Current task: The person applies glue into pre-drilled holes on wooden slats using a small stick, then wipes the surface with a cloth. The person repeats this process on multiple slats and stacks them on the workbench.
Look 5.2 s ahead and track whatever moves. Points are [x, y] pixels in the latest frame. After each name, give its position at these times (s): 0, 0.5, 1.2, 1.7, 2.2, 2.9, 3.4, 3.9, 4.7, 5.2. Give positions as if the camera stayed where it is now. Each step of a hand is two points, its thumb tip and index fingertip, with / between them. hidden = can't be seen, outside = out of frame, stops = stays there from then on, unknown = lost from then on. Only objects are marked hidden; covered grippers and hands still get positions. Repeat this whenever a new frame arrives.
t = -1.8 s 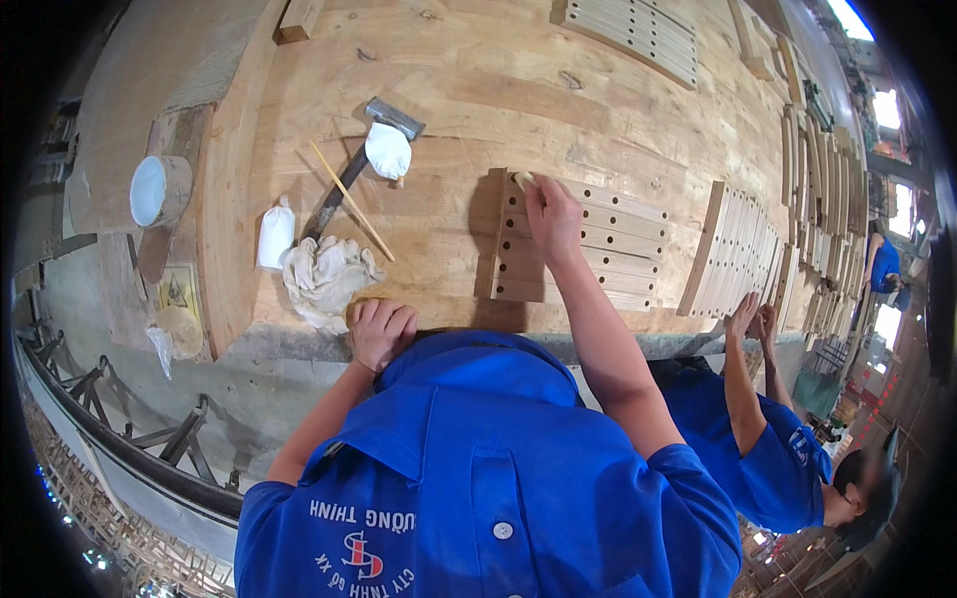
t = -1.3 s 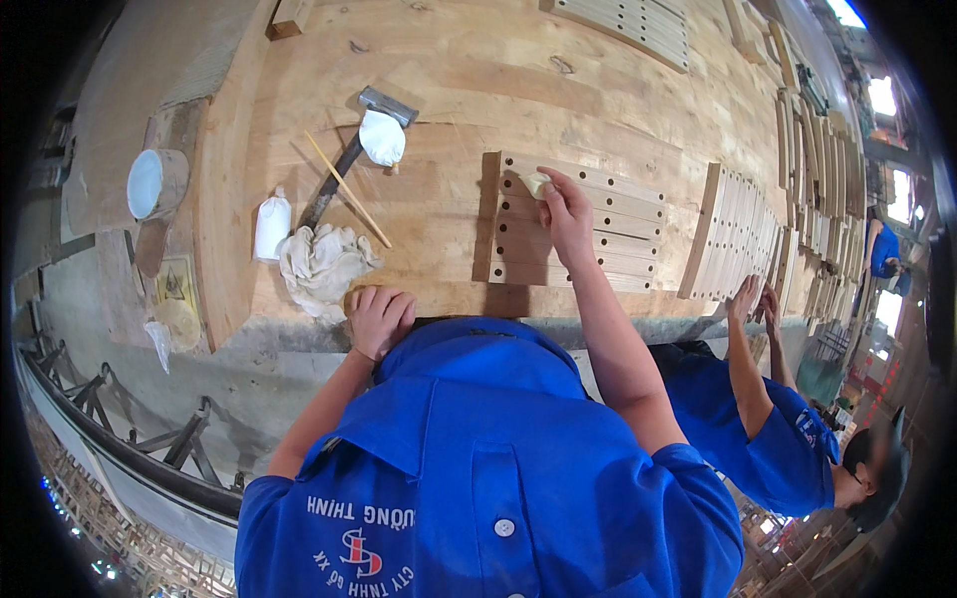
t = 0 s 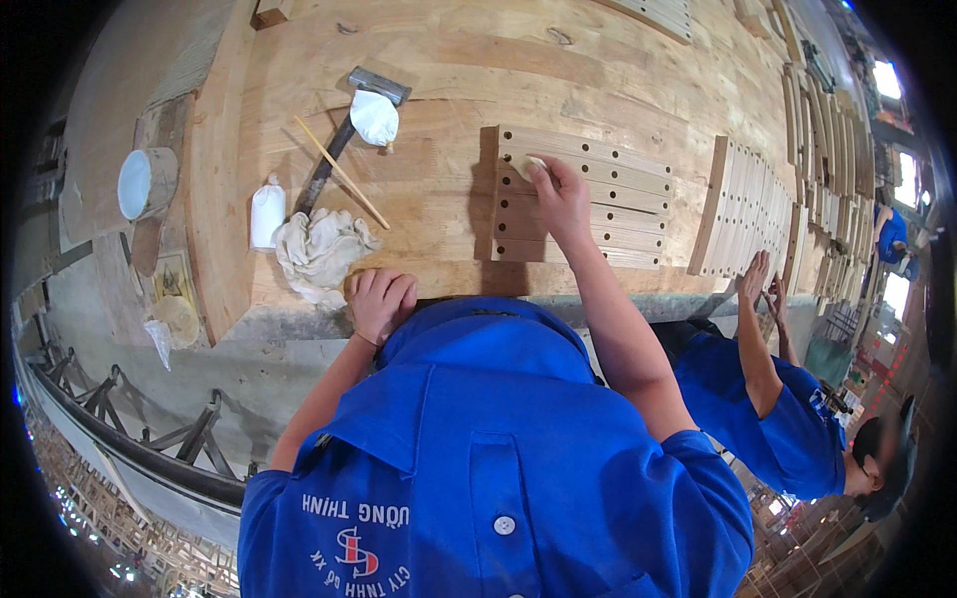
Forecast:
small pale rolled wad: [528, 166] [517, 183] [520, 204] [514, 206] [517, 205] [511, 227] [513, 245] [509, 246] [601, 168] [588, 152]
right hand: [531, 169]/[531, 160] [519, 184]/[522, 177] [532, 206]/[524, 195] [522, 205]/[524, 198] [527, 209]/[525, 201] [515, 228]/[518, 221] [516, 248]/[520, 243] [513, 251]/[517, 246] [608, 173]/[598, 162] [592, 153]/[600, 149]

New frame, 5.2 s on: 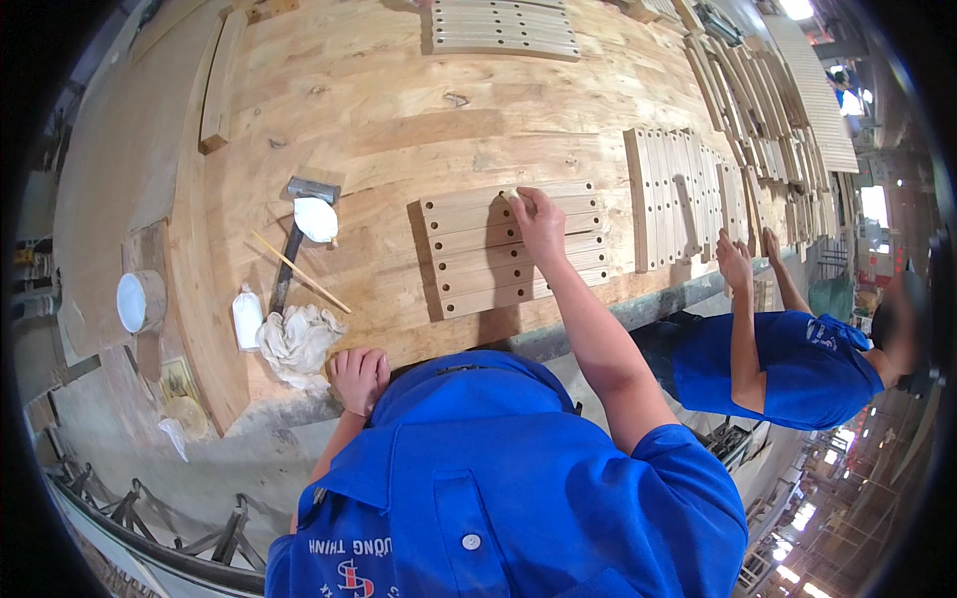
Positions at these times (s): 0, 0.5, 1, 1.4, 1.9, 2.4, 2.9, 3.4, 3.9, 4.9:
small pale rolled wad: [510, 196] [509, 195] [518, 210] [512, 213] [519, 226] [516, 231] [522, 246] [519, 251] [527, 253] [528, 277]
right hand: [513, 196]/[520, 190] [509, 195]/[517, 194] [524, 209]/[523, 204] [516, 212]/[519, 209] [523, 225]/[524, 224] [518, 232]/[523, 231] [525, 248]/[527, 242] [522, 253]/[527, 250] [531, 257]/[532, 250] [531, 279]/[533, 274]

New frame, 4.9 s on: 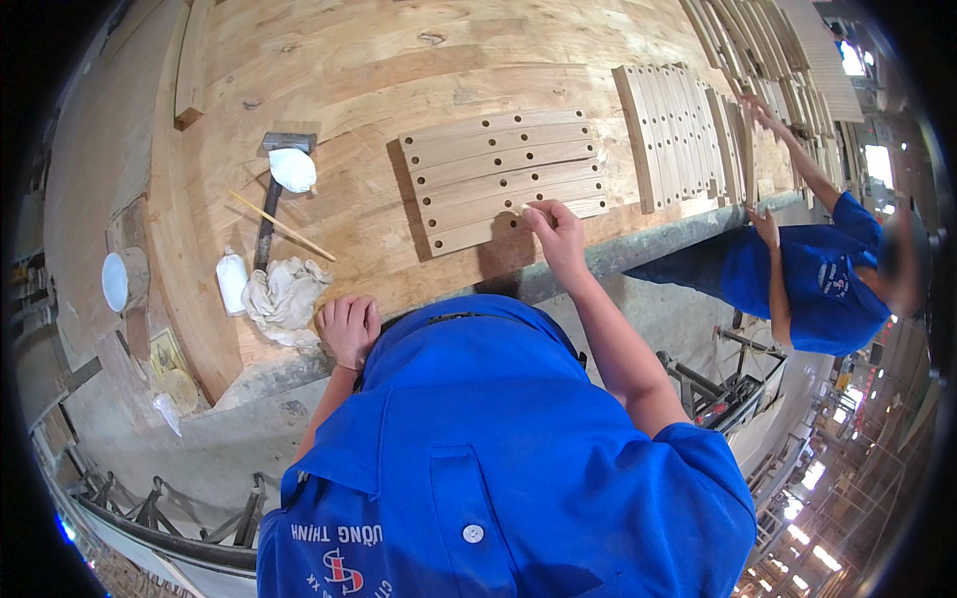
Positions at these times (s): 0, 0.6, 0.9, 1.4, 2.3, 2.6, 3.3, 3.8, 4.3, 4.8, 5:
small pale rolled wad: [522, 211] [521, 224] [534, 202] [535, 126] [526, 126] [533, 141] [541, 152] [536, 160] [543, 172] stops
right hand: [525, 212]/[527, 208] [521, 224]/[527, 221] [542, 197]/[533, 194] [538, 124]/[537, 122] [532, 125]/[536, 124] [536, 137]/[540, 137] [542, 150]/[547, 149] [539, 157]/[545, 156] [549, 173]/[552, 168] [545, 176]/[548, 173] [549, 182]/[554, 176]

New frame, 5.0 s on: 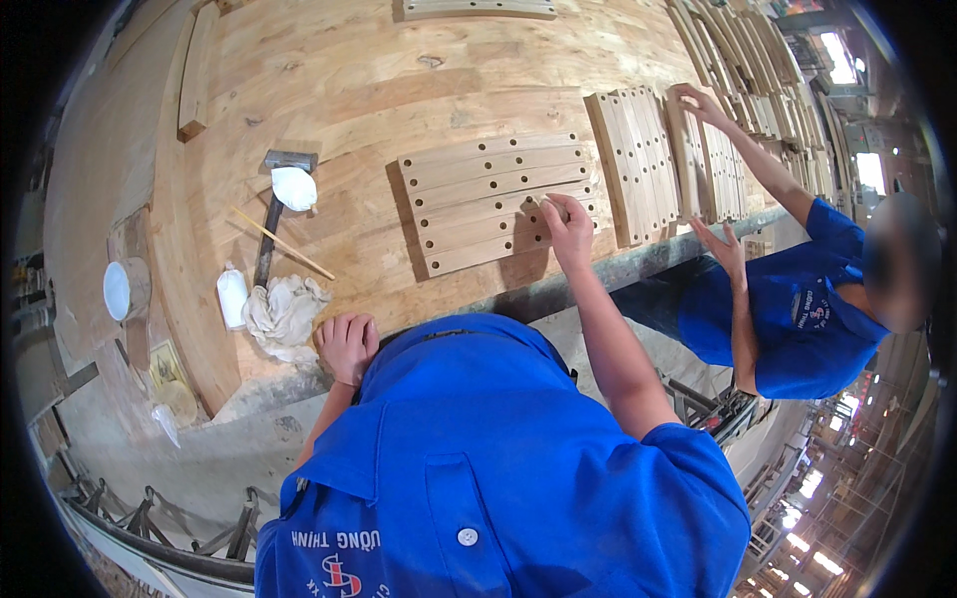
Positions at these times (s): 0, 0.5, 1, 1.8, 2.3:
small pale rolled wad: [541, 199] [540, 220] [549, 231] [543, 236] [596, 201]
left hand: [371, 321]/[368, 318] [370, 320]/[368, 318] [371, 320]/[368, 317] [367, 317]/[363, 312] [380, 283]/[376, 281]
right hand: [543, 204]/[548, 198] [542, 219]/[547, 216] [547, 229]/[552, 225] [544, 235]/[548, 231] [600, 181]/[591, 176]

